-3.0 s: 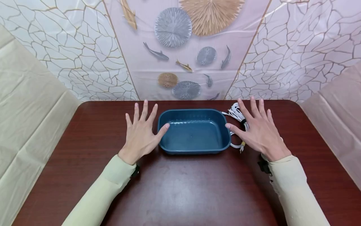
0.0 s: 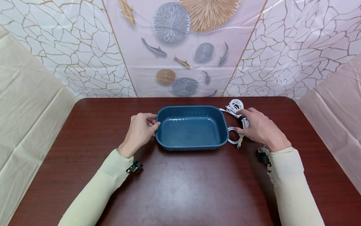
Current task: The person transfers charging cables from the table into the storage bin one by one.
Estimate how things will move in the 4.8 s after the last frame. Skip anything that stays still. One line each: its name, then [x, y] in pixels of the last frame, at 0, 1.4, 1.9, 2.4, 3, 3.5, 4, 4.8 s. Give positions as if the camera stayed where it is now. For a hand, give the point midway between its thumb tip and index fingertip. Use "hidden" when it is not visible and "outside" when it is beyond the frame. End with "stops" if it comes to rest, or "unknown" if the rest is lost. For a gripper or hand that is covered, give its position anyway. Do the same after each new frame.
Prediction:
right hand: [239, 121] [232, 131] [230, 133] stops

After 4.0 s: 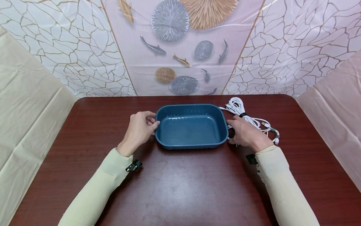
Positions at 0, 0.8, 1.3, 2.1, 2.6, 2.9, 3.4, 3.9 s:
small coiled white cable with yellow tie: [234, 134] [234, 134] [234, 132] [235, 130] [236, 129] [236, 128] [236, 126] [237, 125]
right hand: [230, 132] [230, 132] [230, 132] [232, 129] [233, 128] [233, 127] [234, 125] [235, 124]

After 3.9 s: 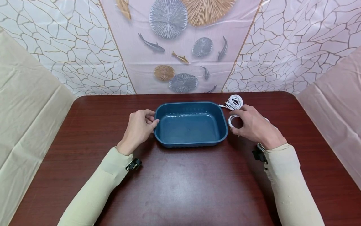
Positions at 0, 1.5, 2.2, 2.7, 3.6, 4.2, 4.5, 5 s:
small coiled white cable with yellow tie: [236, 122] [236, 119] [236, 118] [235, 117] [233, 116] [231, 116] [229, 116] [227, 117]
right hand: [234, 122] [235, 116] [235, 117] [234, 117] [231, 116] [229, 116] [227, 116] [225, 117]

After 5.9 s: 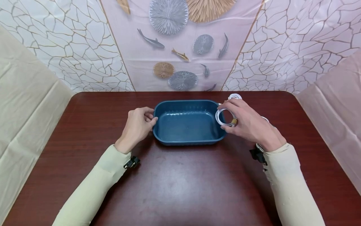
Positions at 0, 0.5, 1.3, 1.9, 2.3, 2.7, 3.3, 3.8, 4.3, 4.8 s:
small coiled white cable with yellow tie: [226, 117] [225, 118] [221, 117] [218, 118] [216, 118] [214, 118] [212, 119] [210, 120] [207, 123] [206, 125]
right hand: [223, 119] [223, 120] [219, 119] [216, 120] [215, 120] [211, 121] [210, 122] [207, 123] [205, 126] [204, 128]

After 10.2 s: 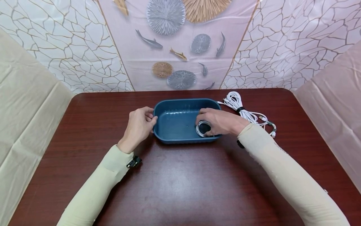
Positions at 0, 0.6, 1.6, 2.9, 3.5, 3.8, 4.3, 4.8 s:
right hand: [203, 131] [207, 127] [214, 127] [226, 126] [232, 127] [236, 127] [241, 128] [243, 129]

